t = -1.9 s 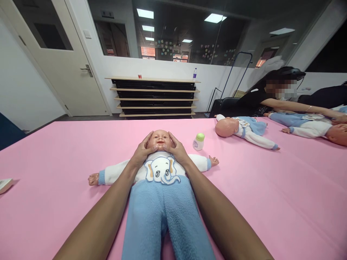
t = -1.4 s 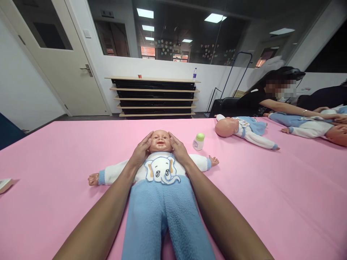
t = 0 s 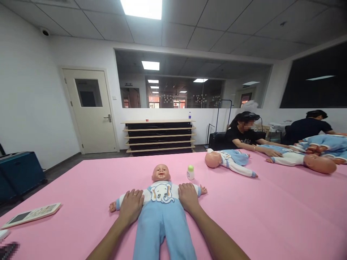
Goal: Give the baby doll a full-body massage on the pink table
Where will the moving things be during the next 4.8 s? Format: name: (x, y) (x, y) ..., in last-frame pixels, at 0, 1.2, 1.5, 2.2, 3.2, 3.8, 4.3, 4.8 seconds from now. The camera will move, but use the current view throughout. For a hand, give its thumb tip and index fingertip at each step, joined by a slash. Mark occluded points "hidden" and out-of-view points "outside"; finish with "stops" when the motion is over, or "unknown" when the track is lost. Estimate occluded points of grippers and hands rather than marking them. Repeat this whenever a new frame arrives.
left hand: (143, 196)/(144, 191) (155, 183)/(156, 191) (146, 192)/(147, 194) (124, 198)/(122, 193) unknown
right hand: (180, 188)/(180, 190) (167, 182)/(168, 188) (175, 186)/(176, 191) (191, 187)/(191, 183) (197, 193)/(196, 185) (195, 184)/(199, 178) (186, 181)/(192, 173) (171, 197)/(166, 186)

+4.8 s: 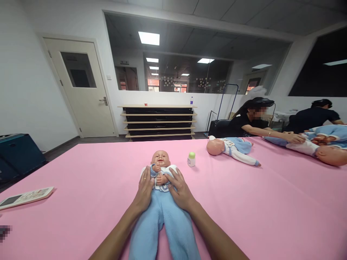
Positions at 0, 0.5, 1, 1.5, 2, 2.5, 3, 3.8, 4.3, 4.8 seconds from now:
left hand: (151, 179)/(149, 167) (149, 179)/(149, 168) (124, 178)/(122, 178) (132, 169)/(127, 166) (155, 178)/(166, 167) (129, 174)/(127, 168) (126, 172)/(124, 173) (159, 174)/(160, 163) (125, 180)/(121, 180) (151, 170)/(151, 161)

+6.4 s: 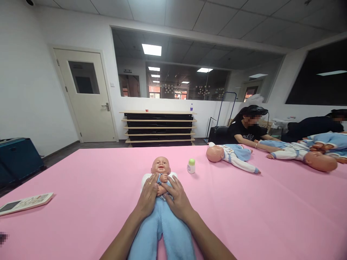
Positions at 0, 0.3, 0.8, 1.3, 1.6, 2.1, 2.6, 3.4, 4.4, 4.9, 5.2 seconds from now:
left hand: (156, 185)/(159, 175) (153, 183)/(151, 172) (124, 185)/(123, 188) (151, 182)/(155, 172) (153, 185)/(155, 174) (123, 185)/(123, 187) unknown
right hand: (167, 195)/(162, 183) (170, 192)/(169, 179) unknown

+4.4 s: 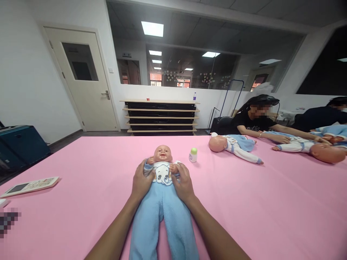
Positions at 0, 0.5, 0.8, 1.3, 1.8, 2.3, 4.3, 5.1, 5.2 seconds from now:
baby doll in blue and white elephant romper: (162, 187) (162, 187) (162, 187) (162, 187) (162, 186) (162, 186) (162, 192) (162, 193) (162, 196)
left hand: (153, 169)/(148, 159) (127, 171)/(119, 171) (124, 170)/(118, 170) (121, 169)/(116, 168) (132, 168)/(130, 160) (143, 172)/(144, 170) outside outside outside
right hand: (174, 175)/(175, 164) (203, 168)/(202, 166) (201, 168)/(204, 165) (202, 165)/(207, 164) (193, 168)/(191, 160) (187, 170)/(184, 167) (200, 176)/(198, 170) (201, 165)/(200, 160) (196, 163)/(196, 155)

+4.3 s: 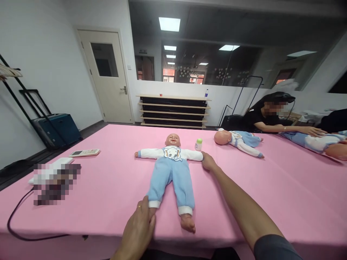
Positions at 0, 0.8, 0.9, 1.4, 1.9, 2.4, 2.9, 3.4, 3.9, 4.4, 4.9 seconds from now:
left hand: (151, 214)/(149, 196) (141, 203)/(139, 197) (143, 195)/(142, 188) (176, 182)/(180, 181) (157, 190)/(160, 184) (136, 205)/(138, 201) (153, 182)/(155, 180) (176, 186)/(179, 189) (136, 203)/(138, 203) (136, 197)/(135, 191) (172, 180)/(175, 181)
right hand: (202, 159)/(202, 154) (203, 149)/(204, 146) (200, 147)/(201, 142) (171, 154)/(172, 155) (186, 141)/(186, 142) (206, 152)/(206, 153) (186, 142)/(186, 141) (167, 159)/(166, 159) (202, 146)/(203, 149) (203, 148)/(204, 151) (170, 152)/(169, 149)

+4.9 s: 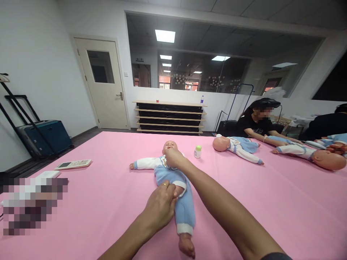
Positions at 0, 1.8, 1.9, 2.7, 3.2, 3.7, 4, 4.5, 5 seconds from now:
left hand: (173, 195)/(176, 196) (172, 197)/(177, 196) (175, 199)/(181, 199) (128, 225)/(129, 218) (141, 200)/(142, 193) (174, 200)/(179, 200) (145, 210)/(148, 202) (127, 226)/(129, 218) (145, 199)/(147, 190)
right hand: (169, 162)/(167, 159) (168, 163)/(167, 160) (166, 167)/(164, 164) (207, 160)/(206, 163) (188, 149)/(190, 152) (167, 165)/(166, 164) (183, 151)/(184, 153) (209, 159)/(207, 162) (185, 146)/(184, 145)

